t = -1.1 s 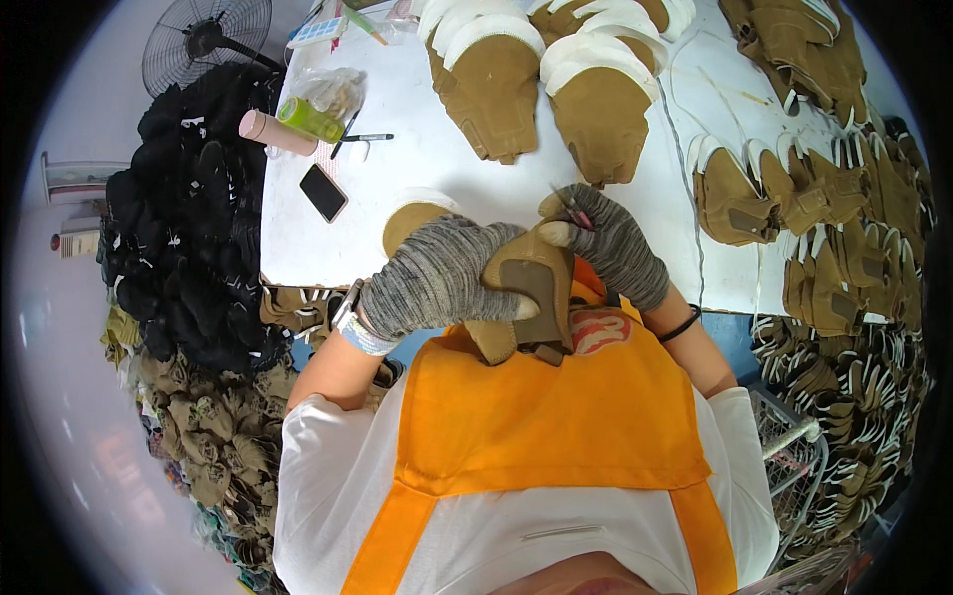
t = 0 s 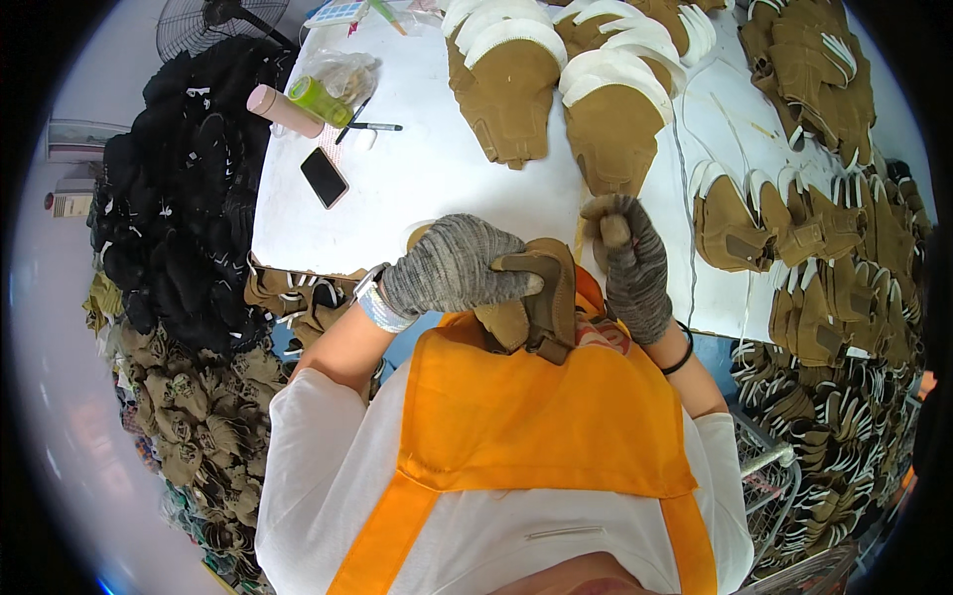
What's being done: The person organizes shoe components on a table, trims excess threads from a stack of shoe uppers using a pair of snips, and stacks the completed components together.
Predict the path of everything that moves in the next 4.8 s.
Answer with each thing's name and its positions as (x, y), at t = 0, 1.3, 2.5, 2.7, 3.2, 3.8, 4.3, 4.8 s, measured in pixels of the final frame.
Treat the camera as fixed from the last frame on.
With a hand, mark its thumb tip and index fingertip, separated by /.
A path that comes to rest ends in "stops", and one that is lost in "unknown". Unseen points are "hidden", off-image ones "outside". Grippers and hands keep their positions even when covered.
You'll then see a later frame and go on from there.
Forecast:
brown shoe upper with white toe edge: (529, 295) (525, 297) (476, 248) (476, 247) (434, 190) (439, 182) (427, 205) (418, 195)
small thread snips: hidden (542, 244) (581, 236) (578, 249) (543, 172) (548, 172) (550, 172) (538, 124)
left hand: (532, 287)/(510, 270) (534, 280)/(528, 256) (422, 206)/(391, 169) (380, 216)/(416, 225) (403, 199)/(439, 157) (375, 217)/(381, 164) (399, 238)/(397, 227) (405, 134)/(407, 123)
right hand: (599, 230)/(589, 199) (559, 261)/(545, 230) (545, 276)/(556, 235) (541, 281)/(552, 239) (511, 195)/(515, 172) (516, 168)/(496, 166) (541, 182)/(544, 168) (540, 118)/(542, 106)

